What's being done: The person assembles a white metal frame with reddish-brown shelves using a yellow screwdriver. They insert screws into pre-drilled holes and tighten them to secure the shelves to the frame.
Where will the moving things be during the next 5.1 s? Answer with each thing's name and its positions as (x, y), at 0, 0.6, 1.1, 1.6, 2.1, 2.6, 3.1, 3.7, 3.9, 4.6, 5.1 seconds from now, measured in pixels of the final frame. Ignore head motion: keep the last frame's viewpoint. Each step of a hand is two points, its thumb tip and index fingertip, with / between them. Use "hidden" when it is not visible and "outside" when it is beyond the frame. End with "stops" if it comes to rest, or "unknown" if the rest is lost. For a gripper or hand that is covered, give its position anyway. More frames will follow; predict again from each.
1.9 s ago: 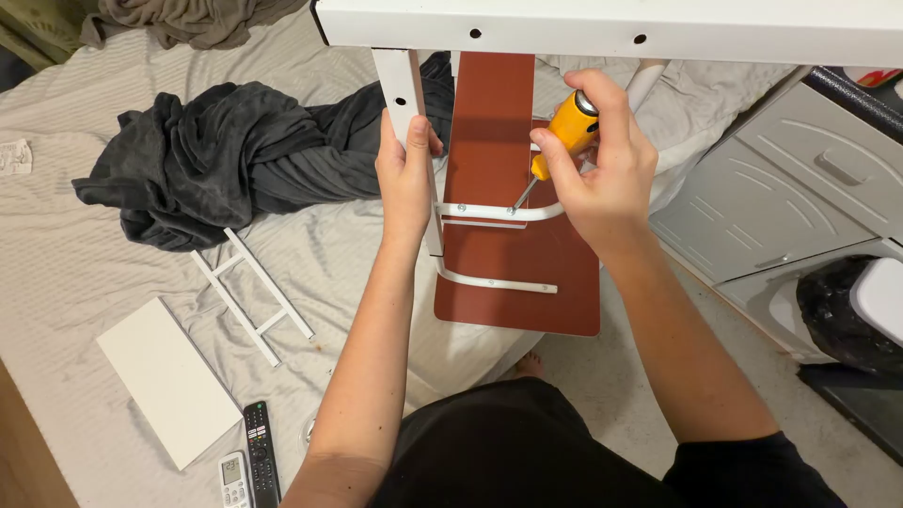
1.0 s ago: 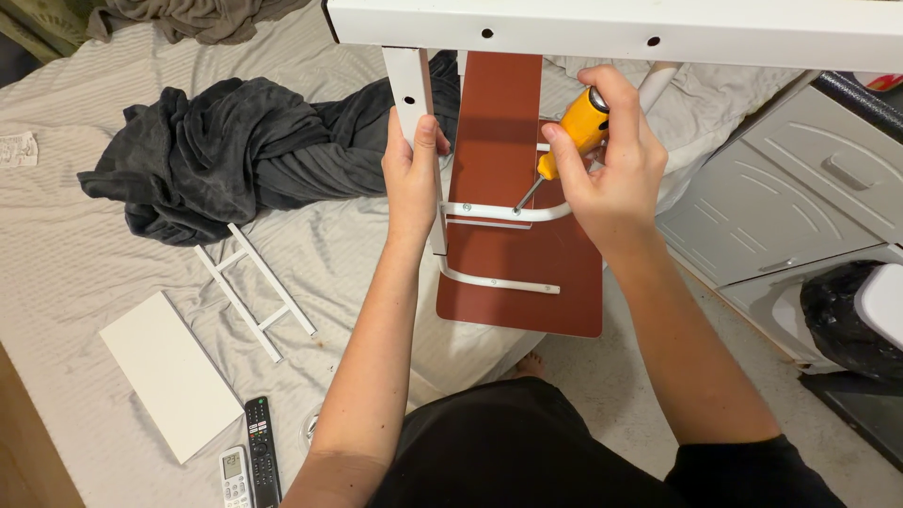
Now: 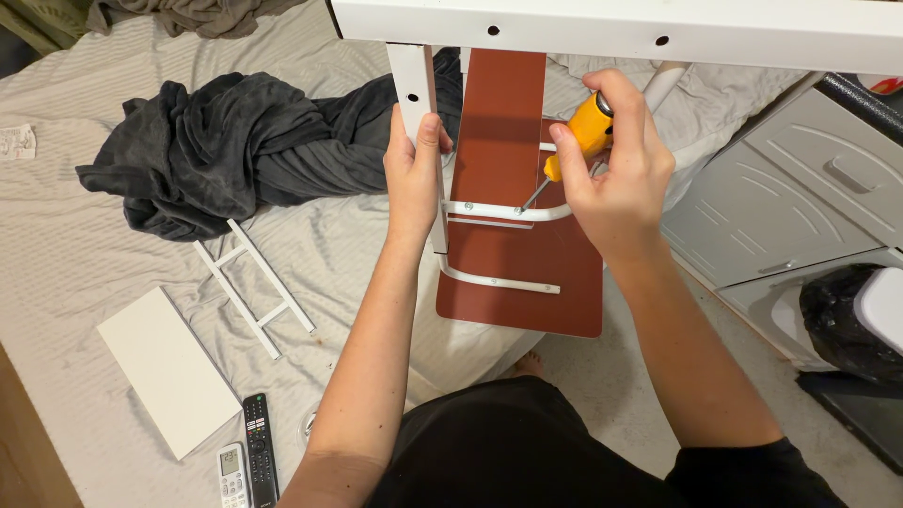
yellow screwdriver: (578, 141) (580, 144) (581, 146) (579, 144) (565, 126) (540, 128) (541, 127) (562, 152) (550, 131) (549, 112) (526, 136)
left hand: (431, 114)/(439, 120) (428, 113)/(437, 120) (428, 113)/(438, 120) (426, 114)/(436, 122) (428, 116)/(437, 114) (432, 121)/(440, 118) (435, 117)/(443, 122) (428, 120)/(439, 118) (431, 119)/(438, 101) (426, 120)/(437, 115) (427, 118)/(436, 105)
right hand: (562, 123)/(595, 90) (563, 127)/(598, 93) (565, 129)/(600, 95) (562, 128)/(598, 95) (537, 98)/(568, 81) (552, 78)/(556, 59) (564, 79)/(562, 55) (572, 112)/(550, 105) (564, 79)/(563, 59) (525, 76)/(564, 53) (489, 120)/(524, 101)

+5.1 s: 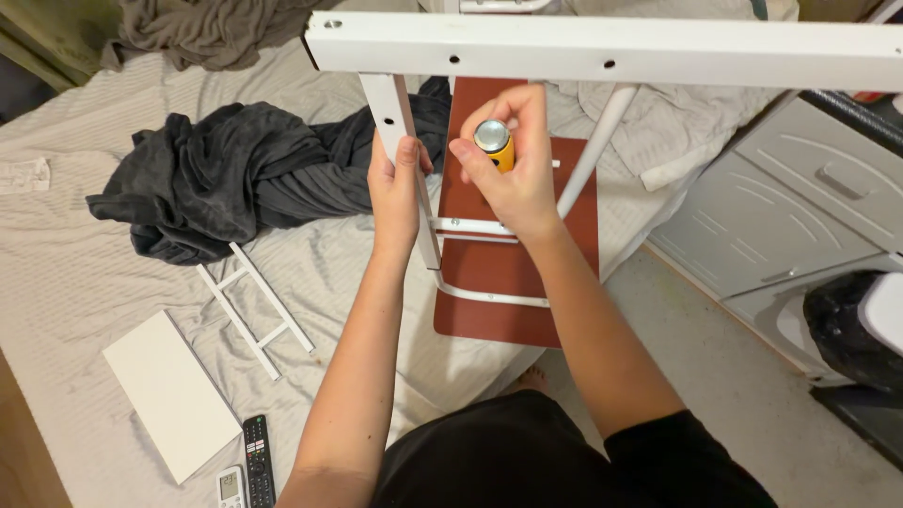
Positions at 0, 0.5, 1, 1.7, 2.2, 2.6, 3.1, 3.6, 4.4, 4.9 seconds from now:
yellow screwdriver: (498, 152) (513, 157) (508, 171) (519, 164) (519, 149) (519, 138) (500, 138) (501, 143) (523, 140) (507, 142)
left hand: (408, 137)/(417, 124) (408, 138)/(418, 140) (410, 142)/(419, 144) (407, 152)/(417, 137) (407, 147)/(417, 141) (404, 146)/(415, 141) (407, 142)/(416, 134) (405, 147)/(415, 141) (402, 145)/(411, 137) (399, 146)/(409, 133)
right hand: (460, 140)/(495, 119) (482, 137)/(507, 122) (505, 158)/(482, 147) (485, 153)/(530, 129) (501, 143)/(526, 111) (525, 111)/(524, 80) (519, 119)/(493, 97) (529, 128)/(478, 137) (523, 121)/(507, 106) (547, 102)/(501, 98)

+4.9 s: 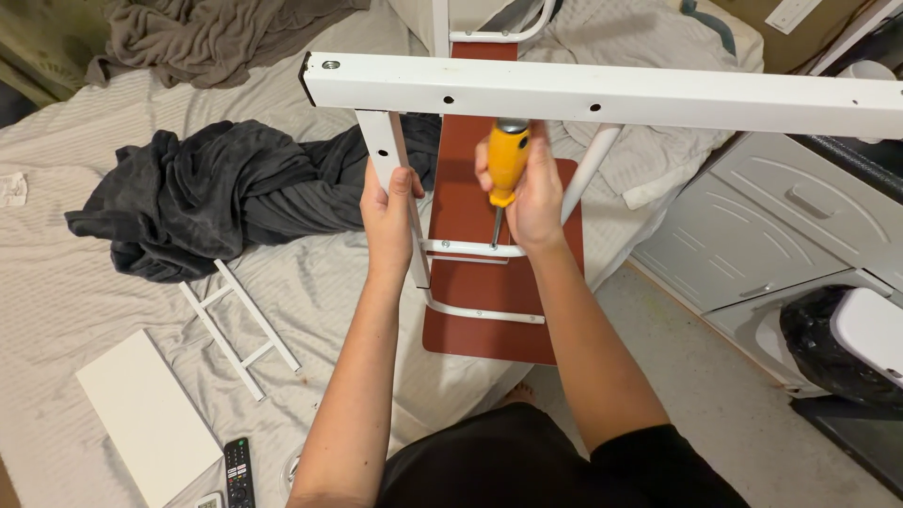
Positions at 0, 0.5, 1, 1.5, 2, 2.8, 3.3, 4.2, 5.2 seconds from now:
right hand: (544, 131)/(500, 125) (549, 135)/(512, 139) (510, 151)/(534, 122) (510, 152)/(520, 116) (510, 150)/(511, 124) (515, 137)/(488, 131) (537, 124)/(496, 115) (512, 152)/(532, 107) (513, 142)/(490, 132)

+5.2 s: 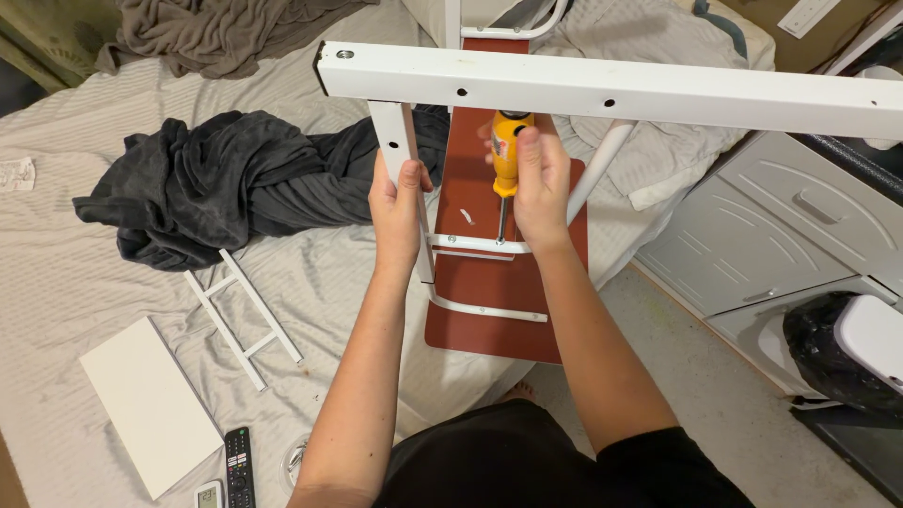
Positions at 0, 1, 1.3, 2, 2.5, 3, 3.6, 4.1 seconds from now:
yellow screwdriver: (506, 158) (522, 152) (536, 167) (626, 185) (526, 222) (410, 292) (365, 317) (382, 346)
silver screw: (499, 241) (500, 238) (501, 229) (463, 248) (444, 257) (390, 324) (368, 362) hidden
left hand: (410, 160)/(419, 155) (411, 149)/(420, 151) (484, 242)/(478, 225) (504, 223)/(491, 219) (435, 262)/(435, 252) (387, 328)/(384, 324) (364, 370)/(361, 362) (344, 403)/(345, 402)
right hand: (525, 135)/(501, 125) (489, 157)/(524, 109) (496, 171)/(536, 129) (606, 184)/(654, 142) (511, 228)/(546, 190) (392, 312)/(388, 280) (365, 331)/(355, 303) (387, 349)/(387, 322)

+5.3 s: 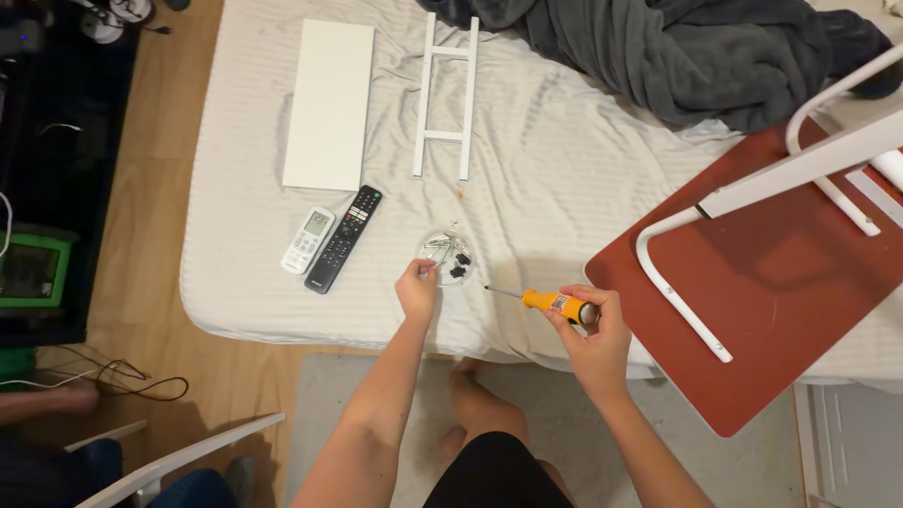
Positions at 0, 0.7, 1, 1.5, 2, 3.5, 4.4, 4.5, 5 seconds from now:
yellow screwdriver: (552, 303) (565, 309) (565, 311) (562, 311) (560, 314) outside outside outside outside
silver screw: hidden hidden hidden hidden hidden (792, 223) (783, 204) stops
left hand: (434, 268)/(431, 264) (442, 252)/(441, 253) (444, 254)/(445, 253) (442, 279)/(444, 273) (434, 277)/(447, 268) (758, 207)/(764, 166) (741, 189)/(739, 206) (741, 189)/(741, 210) (755, 186)/(754, 202)
right hand: (550, 312)/(573, 298) (563, 319)/(584, 304) (561, 323)/(582, 305) (560, 323)/(581, 306) (558, 323)/(579, 305) outside outside outside outside

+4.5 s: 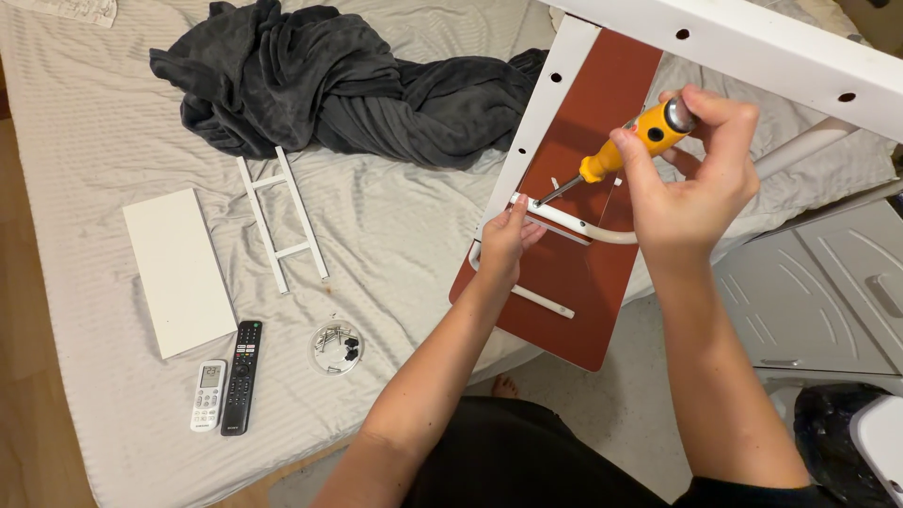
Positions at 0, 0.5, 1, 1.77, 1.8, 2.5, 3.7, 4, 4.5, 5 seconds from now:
yellow screwdriver: (628, 148) (652, 143) (647, 154) (642, 148) (642, 148) (620, 138) (600, 117) stops
right hand: (623, 132)/(683, 109) (671, 152)/(717, 104) (664, 164)/(723, 120) (645, 141)/(705, 115) (645, 141)/(704, 114) (634, 124)/(672, 95) (613, 68)/(605, 84) (662, 75)/(616, 81) (668, 69)/(653, 55) (662, 84)/(621, 74)

